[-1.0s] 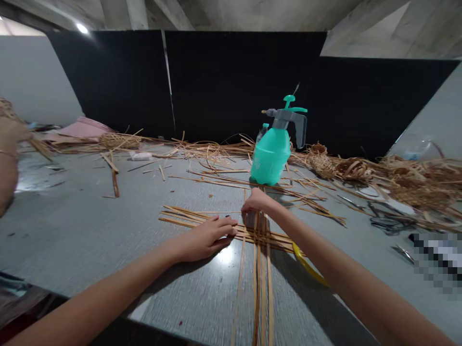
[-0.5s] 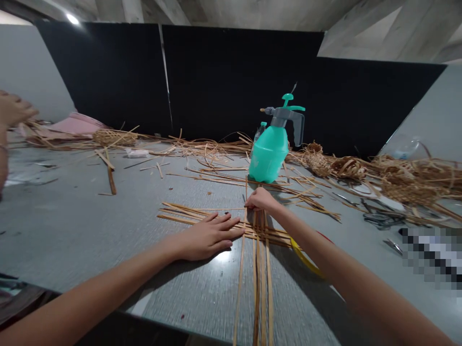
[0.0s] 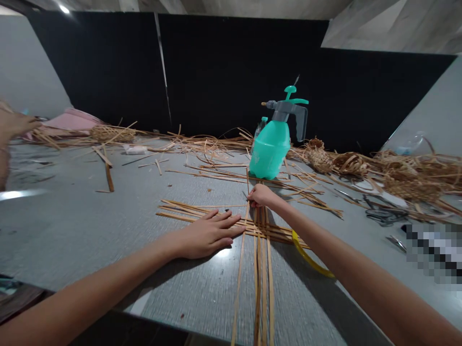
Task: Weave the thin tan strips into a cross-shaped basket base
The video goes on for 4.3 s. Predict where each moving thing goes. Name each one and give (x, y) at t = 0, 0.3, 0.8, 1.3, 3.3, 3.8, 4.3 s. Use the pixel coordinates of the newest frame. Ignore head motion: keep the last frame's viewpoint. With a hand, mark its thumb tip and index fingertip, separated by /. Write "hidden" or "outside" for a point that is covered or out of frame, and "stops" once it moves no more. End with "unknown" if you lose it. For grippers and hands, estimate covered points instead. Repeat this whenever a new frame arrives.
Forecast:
thin tan strip: (243, 241) (243, 242) (242, 245) (242, 244) hidden (244, 233) (245, 232)
right hand: (242, 194)/(244, 192) (249, 198)/(247, 193) (246, 229)/(240, 233) (246, 233)/(236, 234) (259, 173)/(257, 174) (266, 168)/(263, 170) unknown

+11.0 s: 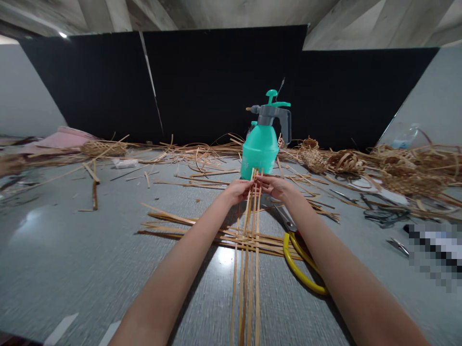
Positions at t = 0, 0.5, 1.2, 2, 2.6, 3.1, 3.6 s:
thin tan strip: (236, 246) (235, 267) stops
left hand: (259, 182)/(260, 187) (248, 221)/(247, 207) (247, 242)/(246, 221) (247, 243)/(248, 223) (246, 243)/(245, 221) (246, 247)/(250, 228) (245, 247)/(249, 228)
right hand: (254, 179)/(256, 176) (250, 189)/(250, 186) (245, 190)/(244, 193) (242, 190)/(242, 191) (249, 191)/(249, 188) (246, 204)/(246, 204) (251, 209)/(248, 198)

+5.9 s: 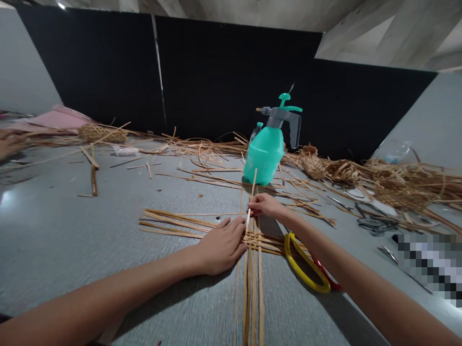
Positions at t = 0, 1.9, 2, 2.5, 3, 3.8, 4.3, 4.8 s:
thin tan strip: (238, 263) (239, 243) (239, 243) (239, 246) (238, 247) stops
left hand: (248, 245)/(249, 238) (239, 237)/(238, 220) (239, 237)/(237, 220) (241, 236)/(246, 222) (241, 237)/(247, 229) (242, 236)/(243, 235) stops
right hand: (247, 206)/(251, 210) (241, 201)/(241, 205) (245, 203)/(243, 205) (247, 213)/(237, 207) (241, 217)/(237, 215) (238, 209)/(238, 207) (238, 207)/(241, 204) (240, 204)/(240, 201)

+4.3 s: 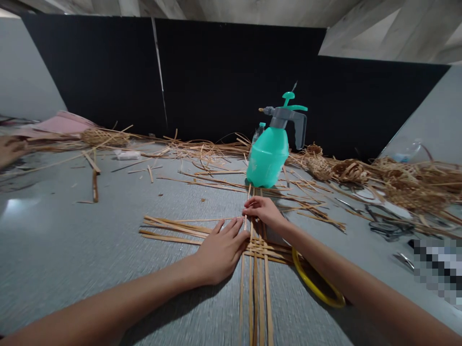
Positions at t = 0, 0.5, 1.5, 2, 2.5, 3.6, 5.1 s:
left hand: (249, 244)/(249, 244) (246, 245)/(247, 242) (245, 243)/(247, 240) (246, 245)/(244, 227) (244, 244)/(242, 224) (236, 232)/(236, 218) (237, 235)/(233, 217)
right hand: (242, 212)/(245, 209) (244, 209)/(244, 206) (244, 208)/(244, 210) (245, 217)/(244, 215) (235, 208)/(239, 206) (251, 237)/(242, 245) (247, 253)/(236, 256)

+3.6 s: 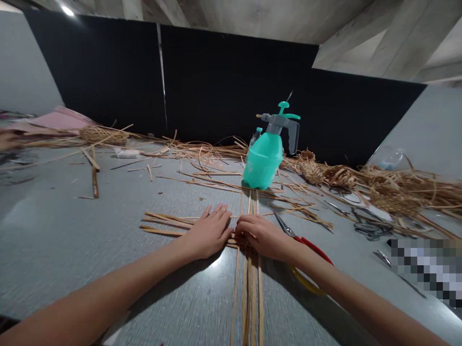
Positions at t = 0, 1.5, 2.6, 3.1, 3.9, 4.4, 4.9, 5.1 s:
left hand: (232, 228)/(233, 216) (233, 231)/(230, 216) (234, 232)/(230, 215) (233, 231)/(229, 214) (234, 232)/(229, 214) (234, 232)/(229, 214) (234, 231)/(232, 214) (235, 238)/(236, 240)
right hand: (247, 233)/(238, 240) (242, 248)/(232, 251) (243, 250)/(237, 252) (243, 247)/(233, 249) (241, 251)/(235, 253) (241, 251)/(238, 253) (253, 234)/(245, 239) (255, 235)/(252, 237)

